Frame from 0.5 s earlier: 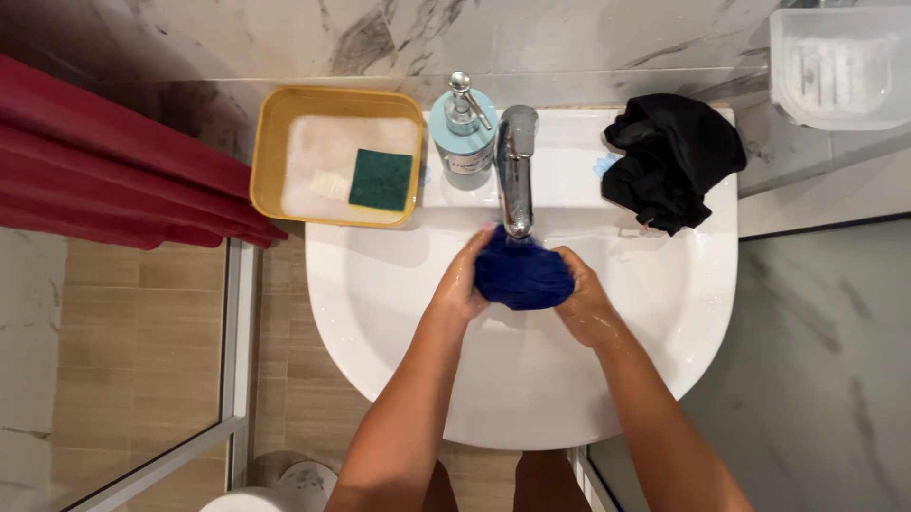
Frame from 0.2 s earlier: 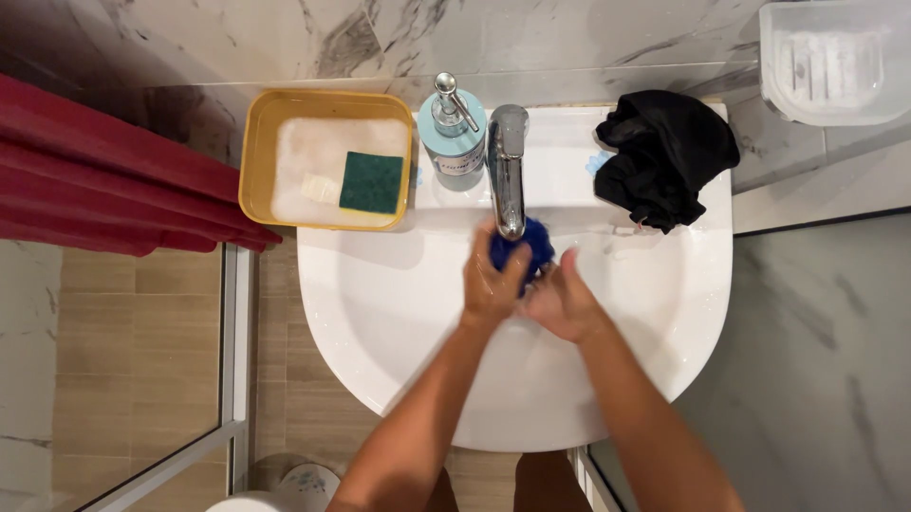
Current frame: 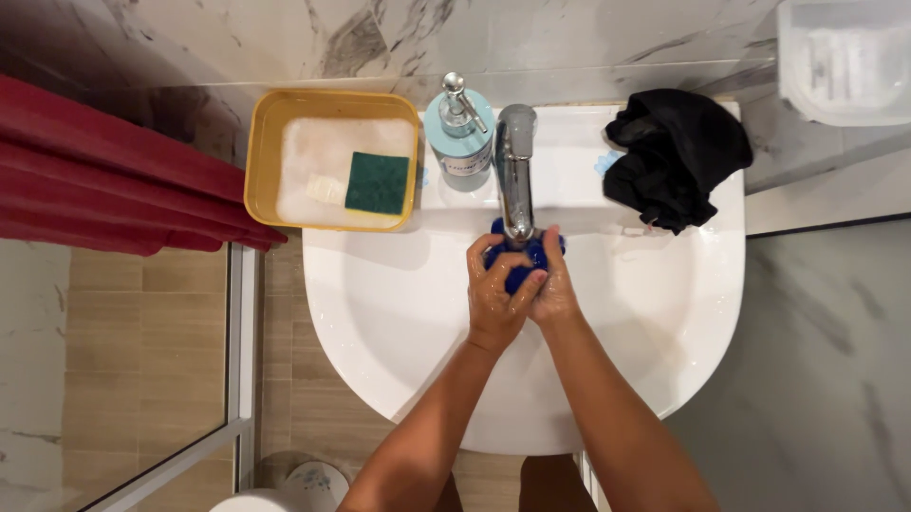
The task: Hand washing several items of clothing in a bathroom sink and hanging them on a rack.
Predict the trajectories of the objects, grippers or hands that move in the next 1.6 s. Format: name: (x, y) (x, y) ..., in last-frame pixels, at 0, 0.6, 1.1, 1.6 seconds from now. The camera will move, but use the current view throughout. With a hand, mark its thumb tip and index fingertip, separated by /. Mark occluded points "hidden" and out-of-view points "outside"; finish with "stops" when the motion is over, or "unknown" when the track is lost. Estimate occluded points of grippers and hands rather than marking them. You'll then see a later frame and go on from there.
wet blue garment: (524, 259) (530, 274) (530, 282) (485, 281)
left hand: (537, 269)/(525, 259) (502, 239)/(523, 252) (512, 248)/(534, 259) (458, 239)/(481, 248)
right hand: (557, 229)/(517, 233) (519, 255)/(518, 254) (521, 262)/(532, 272) (555, 235)/(563, 213)

